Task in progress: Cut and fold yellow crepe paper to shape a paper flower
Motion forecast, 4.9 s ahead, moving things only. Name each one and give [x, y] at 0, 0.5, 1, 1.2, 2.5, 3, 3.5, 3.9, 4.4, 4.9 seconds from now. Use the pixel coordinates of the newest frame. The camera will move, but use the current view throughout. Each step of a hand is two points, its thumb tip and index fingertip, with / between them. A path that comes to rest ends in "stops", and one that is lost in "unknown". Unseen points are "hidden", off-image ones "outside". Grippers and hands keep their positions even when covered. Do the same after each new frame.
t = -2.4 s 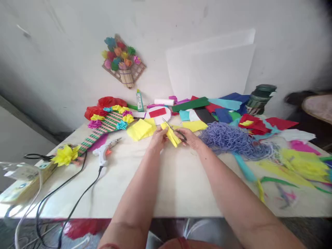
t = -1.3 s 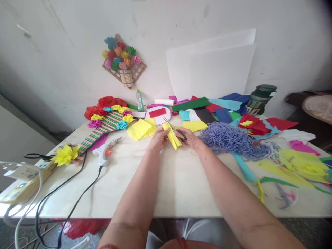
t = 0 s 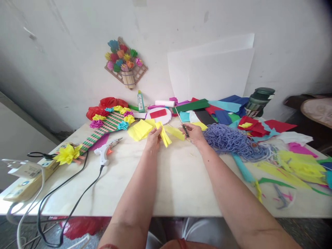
black-handled scissors: [183, 125] [178, 133] [182, 133] stops
yellow crepe paper sheet: [164, 134] [161, 134] [167, 134] [168, 135] [173, 131] [174, 131] [171, 131] stops
right hand: [180, 128]/[180, 127] [181, 137]/[184, 135] unknown

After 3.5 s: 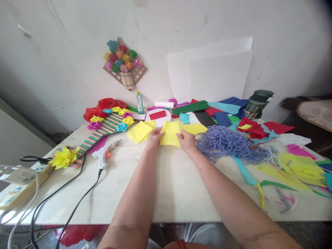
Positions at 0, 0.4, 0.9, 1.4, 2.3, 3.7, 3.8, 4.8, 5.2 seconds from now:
black-handled scissors: [184, 136] [184, 136] [184, 136] [184, 136] [184, 136] [184, 136] [184, 137] [194, 126] hidden
yellow crepe paper sheet: [171, 133] [169, 134] [169, 134] [169, 132] [171, 132] [163, 128] stops
left hand: [166, 133]/[164, 130] [164, 132]/[159, 130] [162, 131]/[159, 133] [162, 129]/[161, 134] [137, 129]/[132, 130] [156, 127]/[154, 133] [155, 127]/[154, 133] [152, 127]/[152, 133] [151, 127]/[151, 134]
right hand: [177, 134]/[181, 140] [177, 135]/[182, 140] [177, 135]/[184, 140] [178, 132]/[185, 139] [180, 132]/[183, 139] [189, 134]/[187, 131] [188, 135]/[187, 132] [197, 132]/[196, 129] [187, 134]/[188, 133]

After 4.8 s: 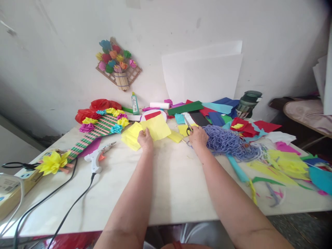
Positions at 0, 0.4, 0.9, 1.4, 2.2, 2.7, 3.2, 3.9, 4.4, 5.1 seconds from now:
black-handled scissors: [188, 127] hidden hidden hidden [193, 133] [193, 133] [193, 133] [193, 133] hidden hidden
yellow crepe paper sheet: [156, 128] [156, 128] [155, 127] [154, 125] [160, 129] [170, 135] [173, 135] [176, 134] stops
yellow crepe paper sheet: [175, 137] [175, 137] [175, 128] [180, 118] [158, 136] [167, 146] [174, 150] [175, 153] [171, 149] [171, 148]
left hand: [147, 128]/[147, 135] [146, 128]/[147, 135] [145, 128]/[145, 135] [144, 127]/[146, 132] [158, 128]/[160, 127] [169, 137]/[170, 138] [172, 140]/[171, 142] [172, 142]/[171, 144] [167, 139]/[166, 140] [166, 139]/[165, 142]
right hand: [192, 132]/[191, 129] [182, 134]/[183, 133] [184, 129]/[184, 131] [185, 126]/[186, 127] [168, 138]/[166, 136] [178, 129]/[173, 135] [175, 133]/[175, 134] [174, 132]/[173, 130] [179, 130]/[180, 131] [178, 131]/[186, 134]

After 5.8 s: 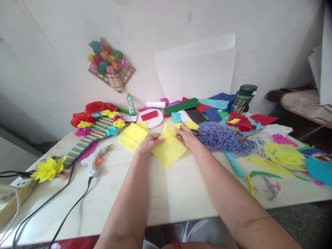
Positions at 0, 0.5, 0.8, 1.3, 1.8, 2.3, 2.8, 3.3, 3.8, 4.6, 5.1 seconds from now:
yellow crepe paper sheet: [171, 132] [171, 131] [170, 133] [171, 134] [170, 136] [168, 138] [165, 136] [164, 134] [167, 134] stops
yellow crepe paper sheet: [169, 149] [168, 150] [167, 148] [163, 142] [165, 141] [167, 140] [163, 138] [164, 136] [168, 135] stops
left hand: [164, 141]/[164, 142] [163, 140]/[163, 141] [161, 139]/[162, 140] [158, 136]/[158, 138] unknown

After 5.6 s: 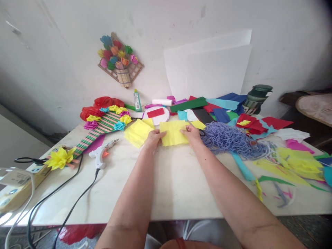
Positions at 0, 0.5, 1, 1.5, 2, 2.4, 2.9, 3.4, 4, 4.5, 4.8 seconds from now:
yellow crepe paper sheet: [174, 133] [173, 133] [174, 133] [174, 133] [174, 132] [174, 133] [172, 134] [171, 135] [171, 137] [168, 137] [168, 138]
yellow crepe paper sheet: [174, 133] [173, 134] [174, 134] [174, 133] [174, 133] [174, 134] [173, 135] [171, 136] [171, 138] [168, 138] [168, 139]
left hand: [168, 133]/[166, 132] [167, 132]/[166, 133] [167, 133]/[167, 132] [166, 132]/[167, 131] [166, 133]/[167, 131] [166, 133]/[166, 131] [165, 133]/[164, 134] [164, 135]/[162, 136] [163, 136]/[162, 134] [163, 136]/[160, 128] [163, 136]/[162, 135]
right hand: [180, 130]/[182, 128] [179, 129]/[182, 123] [180, 129]/[181, 127] [180, 129]/[182, 127] [180, 131]/[181, 128] [179, 132]/[180, 128] [177, 132]/[178, 130] [179, 133]/[179, 134] [178, 135]/[176, 123] [176, 132]/[172, 128] [174, 135]/[172, 137]

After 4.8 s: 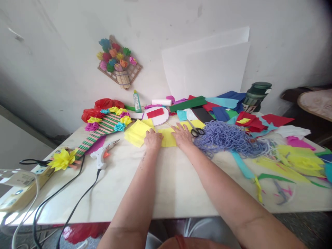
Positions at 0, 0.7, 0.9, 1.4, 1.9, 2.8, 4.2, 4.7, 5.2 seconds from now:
left hand: [163, 136]/[162, 135] [167, 139]/[163, 135] [166, 139]/[163, 135] [162, 142]/[158, 135] [165, 136]/[164, 133] [162, 136]/[161, 132] [152, 132]/[151, 134] [162, 139]/[156, 139] [160, 144]/[156, 139]
right hand: [173, 135]/[171, 136] [175, 134]/[172, 131] [168, 136]/[164, 130] [165, 142]/[163, 135] [164, 142]/[163, 135] [165, 142]/[163, 135] [164, 142]/[164, 135] [164, 142]/[164, 135] [162, 144]/[164, 135]

